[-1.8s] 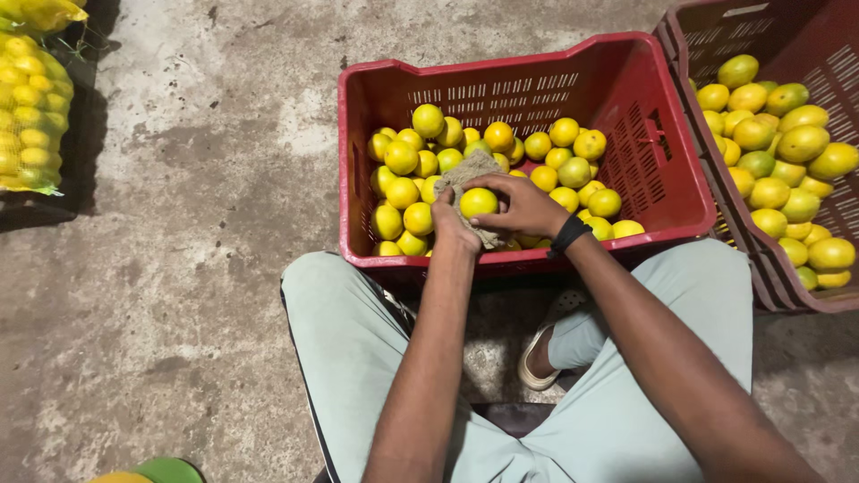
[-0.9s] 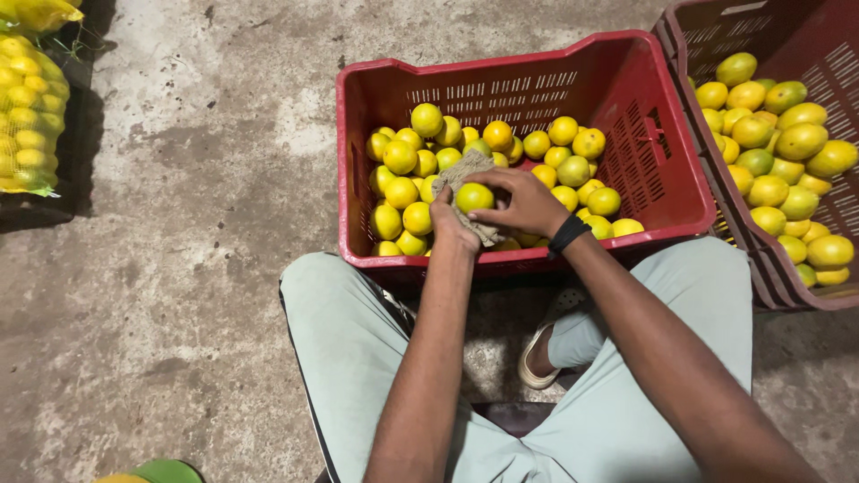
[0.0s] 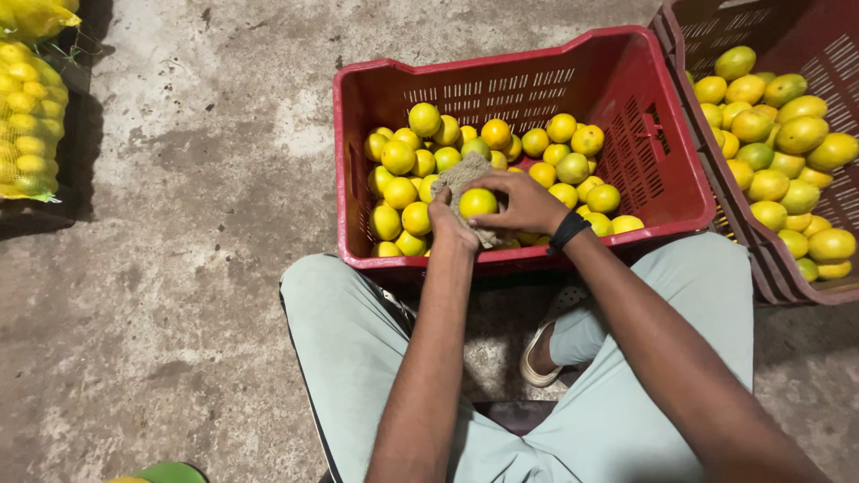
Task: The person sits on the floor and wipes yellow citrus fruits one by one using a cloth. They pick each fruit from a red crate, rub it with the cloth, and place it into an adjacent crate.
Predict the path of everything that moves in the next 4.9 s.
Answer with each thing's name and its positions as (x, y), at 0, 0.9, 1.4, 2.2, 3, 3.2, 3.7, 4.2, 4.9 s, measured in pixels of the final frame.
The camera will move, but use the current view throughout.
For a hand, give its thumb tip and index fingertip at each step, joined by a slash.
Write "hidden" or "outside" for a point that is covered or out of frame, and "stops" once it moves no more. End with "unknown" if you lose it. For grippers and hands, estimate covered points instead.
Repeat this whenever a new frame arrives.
grey-beige wiping cloth: (463, 180) (480, 192) (484, 184) (491, 162) (458, 151) (461, 153) (466, 143) (474, 146) (465, 158)
yellow citrus fruit: (478, 204) (727, 65) hidden hidden (800, 166) stops
green-yellow citrus fruit: (475, 149) (475, 149) (475, 149) (513, 118) (465, 153) (464, 160) (461, 147) (479, 148) (470, 157)
left hand: (446, 187)/(469, 182) (447, 182)/(467, 174) (461, 175)/(475, 168) (458, 155)/(475, 143) (438, 156)/(461, 143) (440, 162)/(463, 148) (444, 156)/(473, 148) (451, 154)/(480, 141) (444, 159)/(470, 145)
right hand: (474, 224)/(464, 192) (721, 90)/(655, 62) (512, 142)/(505, 114) (524, 149)/(524, 96) (478, 190)/(480, 141) (474, 189)/(477, 141) (475, 171)/(481, 137) (504, 155)/(502, 123) (480, 187)/(480, 140)

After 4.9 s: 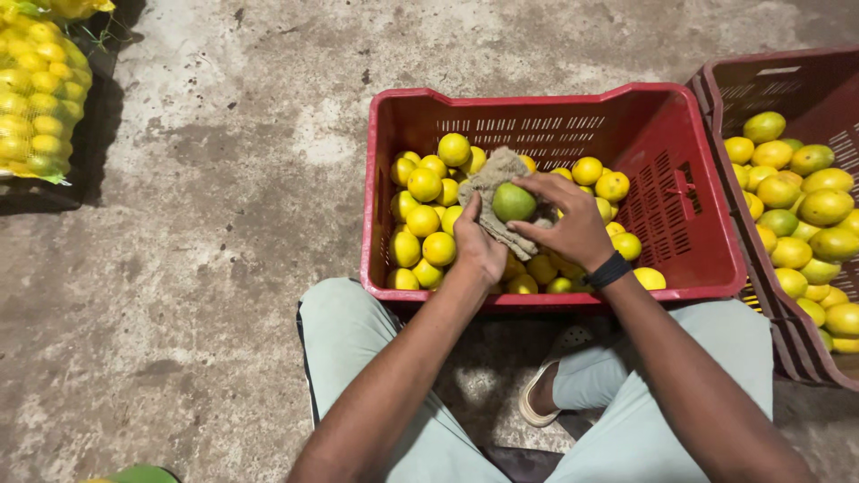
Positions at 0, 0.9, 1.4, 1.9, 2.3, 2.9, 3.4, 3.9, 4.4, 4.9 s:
green-yellow citrus fruit: (514, 201) (513, 206) (502, 219) (509, 228) (529, 228) (518, 216) (520, 227) (516, 228) (517, 217) (518, 215)
left hand: (474, 191)/(501, 178) (473, 193)/(502, 184) (470, 187)/(505, 187) (481, 192)/(512, 187) (487, 196)/(519, 190) (480, 193)/(507, 188) (483, 199)/(512, 194) (487, 200)/(516, 198) (478, 197)/(507, 197) (478, 198)/(503, 193)
right hand: (513, 226)/(519, 180) (535, 204)/(541, 176) (519, 228)/(516, 197) (516, 250)/(510, 208) (522, 250)/(523, 207) (518, 228)/(515, 197) (521, 238)/(519, 198) (519, 241)/(515, 204) (514, 236)/(517, 197) (524, 217)/(522, 194)

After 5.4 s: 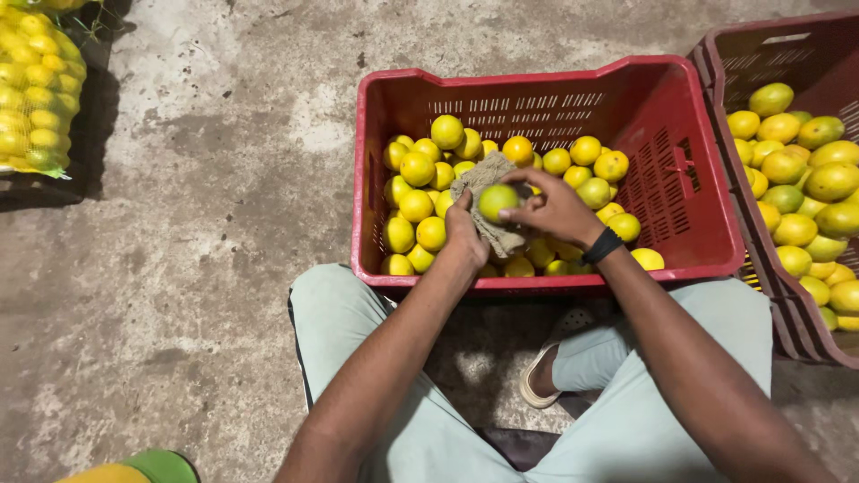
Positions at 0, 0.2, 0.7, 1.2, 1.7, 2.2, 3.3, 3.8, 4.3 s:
grey-beige wiping cloth: (483, 185) (482, 186) (485, 180) (484, 178) (488, 179) (496, 197) (489, 176) (483, 186) (487, 189)
green-yellow citrus fruit: (498, 203) (508, 192) (509, 186) (492, 206) (502, 209) (519, 179) (495, 212) (506, 189) (514, 190)
left hand: (466, 192)/(478, 198) (468, 182)/(494, 178) (468, 182)/(491, 175) (464, 186)/(483, 180) (472, 185)/(498, 184) (477, 191)/(495, 185) (474, 180)/(483, 188) stops
right hand: (503, 216)/(502, 183) (502, 213)/(509, 170) (504, 213)/(505, 167) (499, 229)/(490, 188) (498, 231)/(492, 188) (513, 201)/(523, 158) (500, 225)/(495, 191) (501, 211)/(516, 168) (509, 208)/(513, 169)

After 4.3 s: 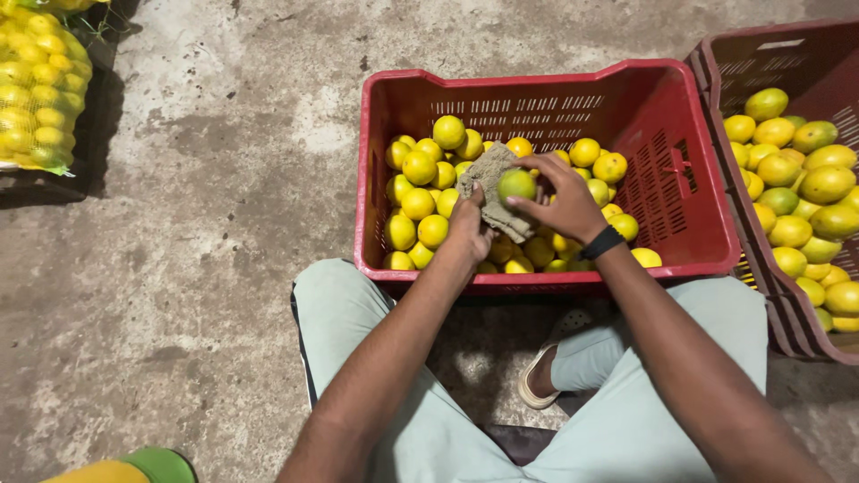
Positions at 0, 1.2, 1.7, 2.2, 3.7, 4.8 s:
grey-beige wiping cloth: (490, 188) (489, 188) (488, 185) (489, 184) (483, 169) (483, 179)
green-yellow citrus fruit: (517, 186) (510, 194) (505, 201) (499, 207) (502, 195) (512, 179)
right hand: (511, 204)/(516, 166) (506, 210)/(510, 161) (506, 213)/(505, 181) (501, 230)/(497, 188) (513, 205)/(505, 170) (508, 202)/(517, 156)

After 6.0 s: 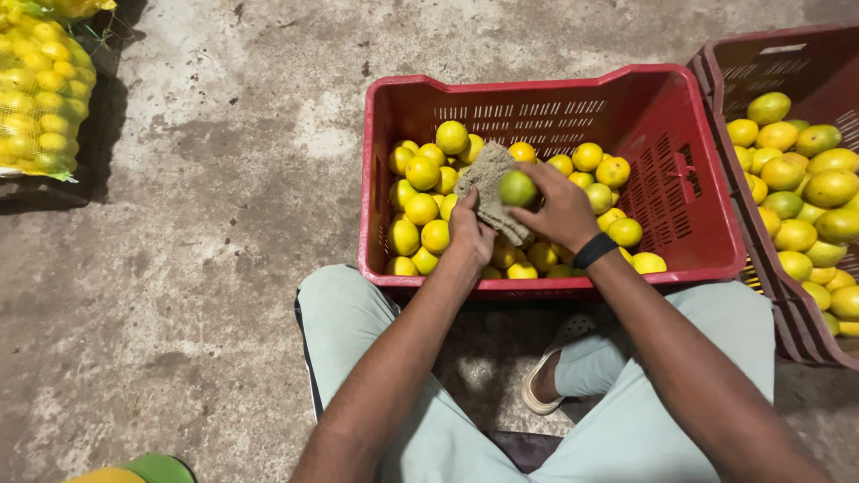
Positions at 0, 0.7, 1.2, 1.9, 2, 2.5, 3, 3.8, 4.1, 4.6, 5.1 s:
green-yellow citrus fruit: (518, 189) (493, 208) (496, 208) (509, 196) (497, 206) (502, 194) (513, 180) (513, 184) (501, 200) (501, 195) (516, 180)
right hand: (507, 211)/(515, 161) (496, 233)/(490, 188) (501, 232)/(494, 190) (515, 213)/(514, 171) (502, 228)/(497, 189) (502, 219)/(506, 173) (508, 204)/(520, 157) (507, 206)/(515, 162) (498, 222)/(498, 178) (501, 222)/(502, 175) (512, 205)/(525, 159)

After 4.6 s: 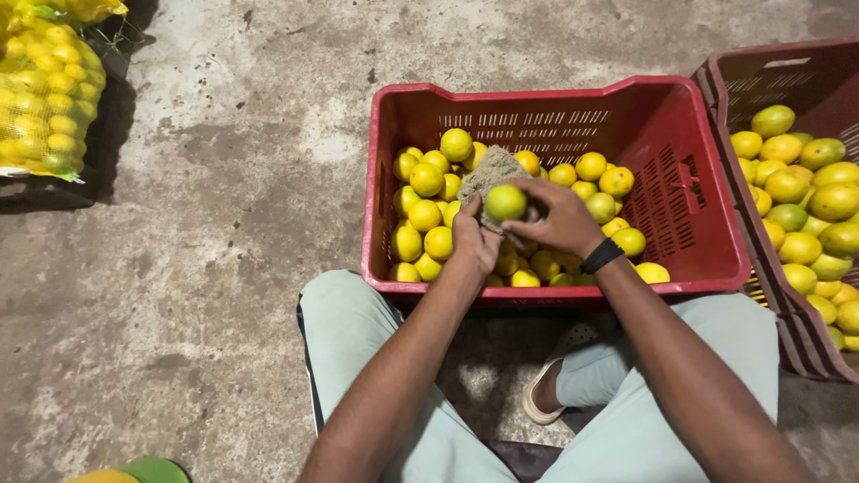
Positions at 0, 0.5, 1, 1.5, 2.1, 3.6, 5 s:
grey-beige wiping cloth: (491, 178) (494, 194) (493, 192) (487, 193) (492, 189) (511, 221) (511, 218)
green-yellow citrus fruit: (505, 203) (520, 189) (519, 203) (502, 222) (507, 210) (855, 172) (786, 233)
orange-yellow citrus fruit: (526, 162) (526, 162) (526, 162) (526, 162) (526, 162) (526, 162) (533, 207)
left hand: (474, 192)/(495, 189) (476, 194)/(491, 188) (477, 197)/(489, 195) (470, 201)/(490, 198) (475, 193)/(499, 192) (488, 204)/(503, 200) (499, 202)/(522, 197)
right hand: (504, 230)/(506, 183) (516, 213)/(529, 167) (521, 207)/(527, 185) (509, 235)/(502, 205) (512, 226)/(512, 192) (799, 124)/(743, 101) (524, 231)/(533, 189)

